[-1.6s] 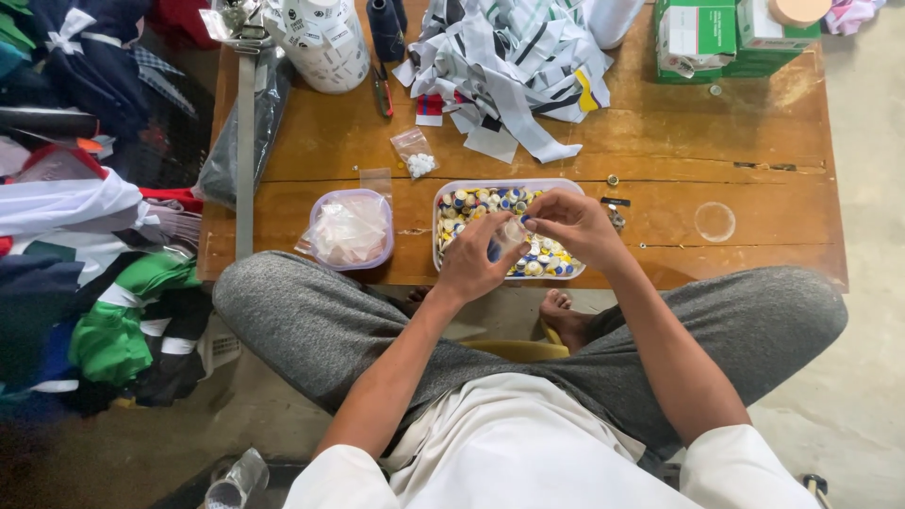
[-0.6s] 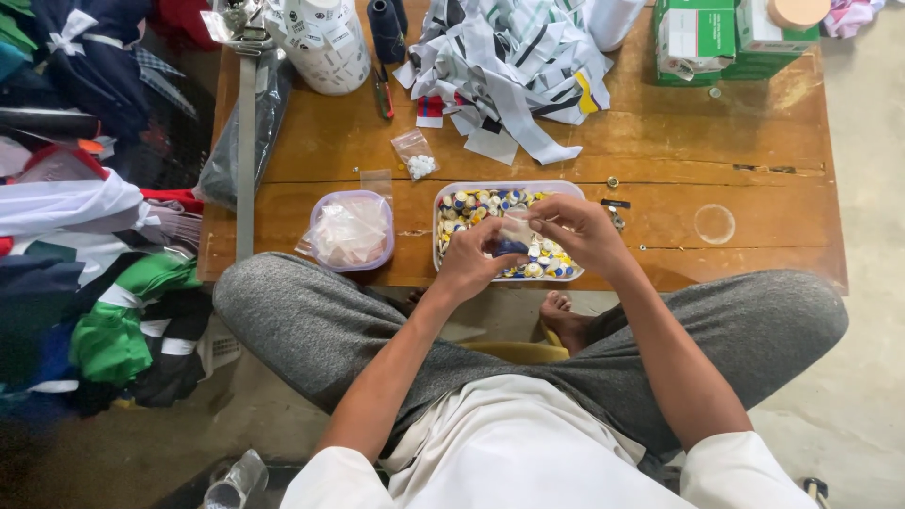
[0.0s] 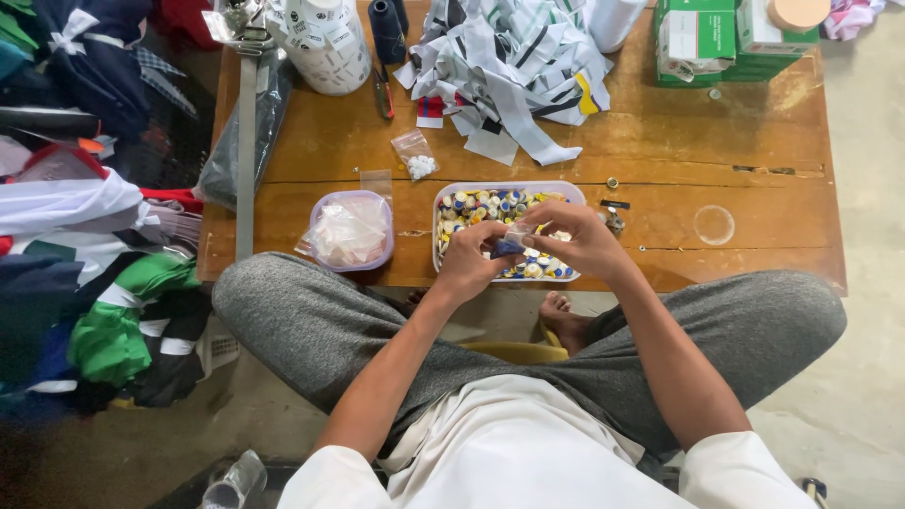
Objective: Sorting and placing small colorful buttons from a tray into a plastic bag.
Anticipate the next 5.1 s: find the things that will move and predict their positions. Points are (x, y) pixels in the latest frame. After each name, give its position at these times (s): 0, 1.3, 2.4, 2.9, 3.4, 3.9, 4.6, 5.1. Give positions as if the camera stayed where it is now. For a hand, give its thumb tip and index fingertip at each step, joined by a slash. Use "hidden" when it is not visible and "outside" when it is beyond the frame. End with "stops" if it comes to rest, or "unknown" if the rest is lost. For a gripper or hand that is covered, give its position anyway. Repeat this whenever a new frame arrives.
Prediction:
left hand: (524, 259)/(517, 235) (522, 254)/(520, 241) (526, 250)/(513, 228) (530, 254)/(512, 221) (524, 246)/(506, 219) (526, 246)/(509, 222) (532, 258)/(516, 237) (528, 250)/(508, 231)
right hand: (524, 242)/(518, 227) (526, 236)/(521, 227) (520, 253)/(521, 243) (543, 214)/(528, 202) (541, 234)/(523, 212) (536, 235)/(528, 226) (533, 228)/(531, 210) (518, 249)/(514, 231)

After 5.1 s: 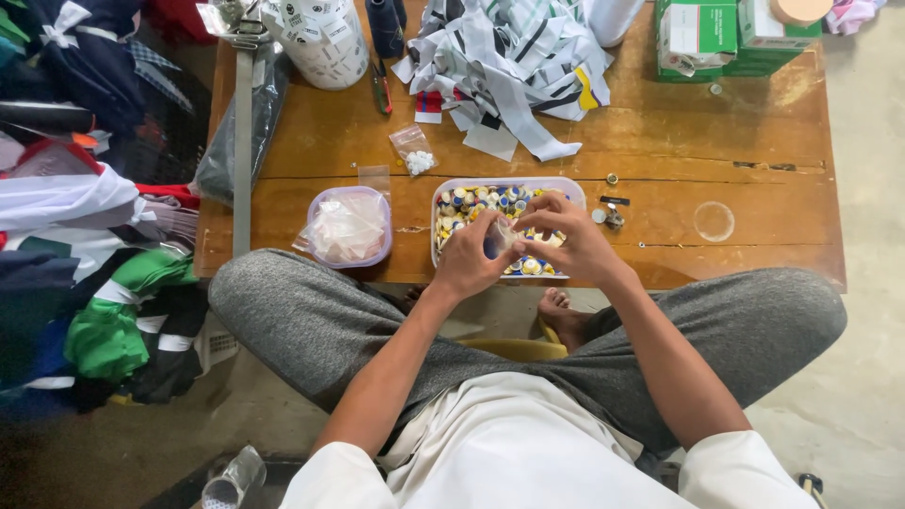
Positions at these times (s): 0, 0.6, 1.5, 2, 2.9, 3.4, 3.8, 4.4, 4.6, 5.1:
right hand: (517, 246)/(513, 228) (528, 229)/(522, 221) (525, 232)/(517, 225) (527, 230)/(520, 223) (528, 229)/(523, 219) (521, 229)/(509, 218) (524, 245)/(520, 220) (539, 224)/(532, 213) (540, 219)/(533, 211) (556, 212)/(537, 201)

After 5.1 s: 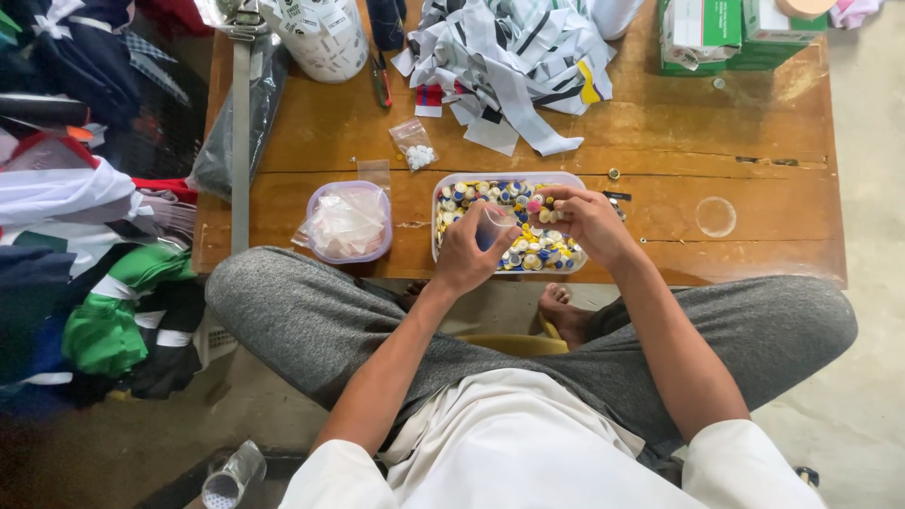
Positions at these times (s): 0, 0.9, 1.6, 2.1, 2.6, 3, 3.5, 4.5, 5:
small clear zip bag with blue buttons: (493, 226) (484, 218) (489, 220) (501, 229) (484, 219) (482, 215) (487, 210) (475, 209) (478, 207)
pink button: (534, 205) hidden hidden hidden hidden (502, 238) stops
left hand: (522, 230)/(502, 220) (510, 217)/(495, 211) (516, 222)/(499, 211) (529, 239)/(511, 222) (508, 217)/(501, 211) (506, 214)/(497, 206) (495, 233)/(488, 195) (498, 231)/(483, 203) (494, 227)/(482, 211)
right hand: (557, 206)/(538, 195) (519, 204)/(514, 185) (513, 202)/(516, 198) (516, 213)/(510, 209) (512, 236)/(505, 212) (520, 239)/(515, 224) (539, 218)/(532, 205) (538, 222)/(527, 206) (545, 231)/(531, 204)

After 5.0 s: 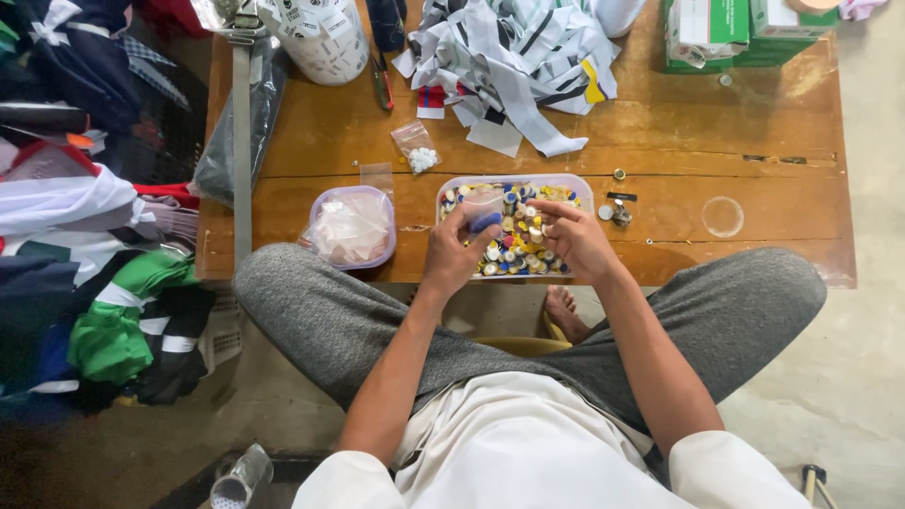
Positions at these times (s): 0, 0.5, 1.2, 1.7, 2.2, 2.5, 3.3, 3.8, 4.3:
small clear zip bag with blue buttons: (482, 211) (473, 221) (481, 225) (492, 231) (504, 246) (496, 238) (490, 232) (495, 223) (481, 226)
left hand: (499, 230)/(487, 214) (494, 223)/(482, 209) (491, 224)/(488, 214) (507, 232)/(508, 208) (523, 245)/(527, 231) (509, 236)/(518, 232) (504, 227)/(499, 214) (513, 246)/(495, 221) (507, 229)/(489, 205)
right hand: (550, 232)/(536, 205) (548, 216)/(534, 201) (534, 220)/(527, 211) (528, 220)/(524, 204) (524, 234)/(523, 226) (551, 211)/(540, 199) (527, 228)/(524, 209) (553, 211)/(540, 191) (537, 216)/(526, 207)

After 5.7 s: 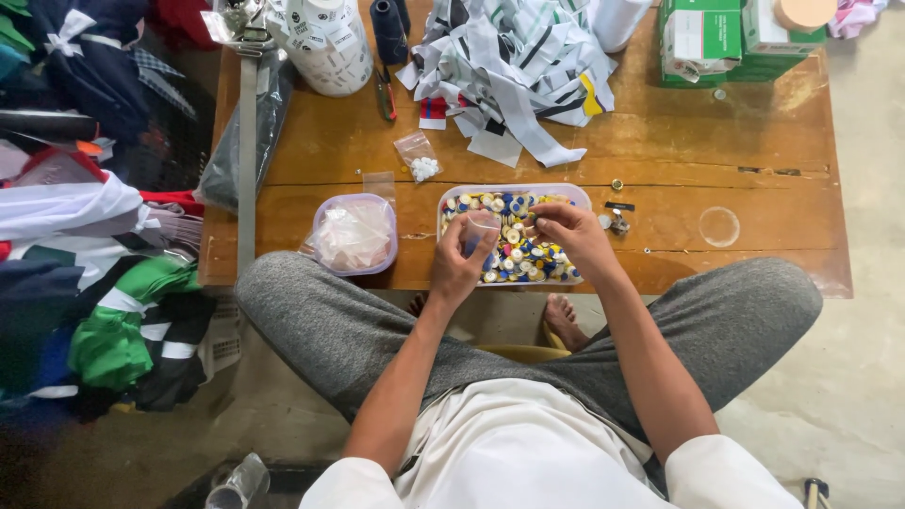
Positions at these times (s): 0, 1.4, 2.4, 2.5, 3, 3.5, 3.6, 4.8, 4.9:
small clear zip bag with blue buttons: (479, 233) (496, 244) (483, 221) (481, 221) (493, 231) (504, 235) (505, 236) (498, 244) (498, 243)
left hand: (500, 230)/(488, 214) (513, 250)/(509, 229) (502, 239)/(487, 218) (498, 238)/(482, 217) (513, 255)/(493, 223) (518, 257)/(507, 233) (519, 259)/(510, 234) (517, 253)/(500, 225) (516, 250)/(504, 226)

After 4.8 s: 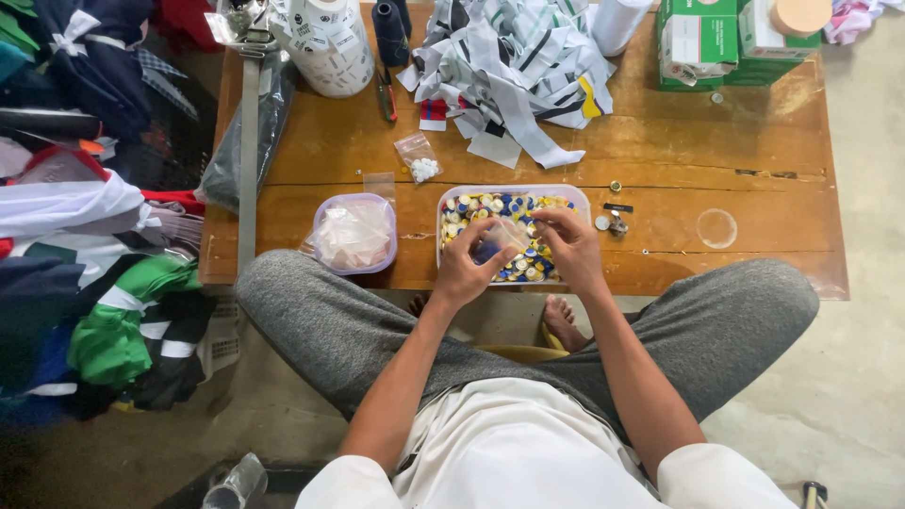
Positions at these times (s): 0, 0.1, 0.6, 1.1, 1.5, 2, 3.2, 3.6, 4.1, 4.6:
small clear zip bag with blue buttons: (498, 242) (497, 242) (503, 245) (509, 245) (515, 243) (519, 236) (525, 247) (522, 242) (518, 235) (518, 233)
left hand: (516, 251)/(500, 224) (515, 248)/(503, 224) (513, 239)/(511, 228) (515, 242)/(514, 231) (522, 266)/(520, 232) (524, 260)/(521, 239) (540, 278)/(524, 259) (527, 261)/(521, 245) (527, 259)/(515, 243) (506, 255)/(512, 238)

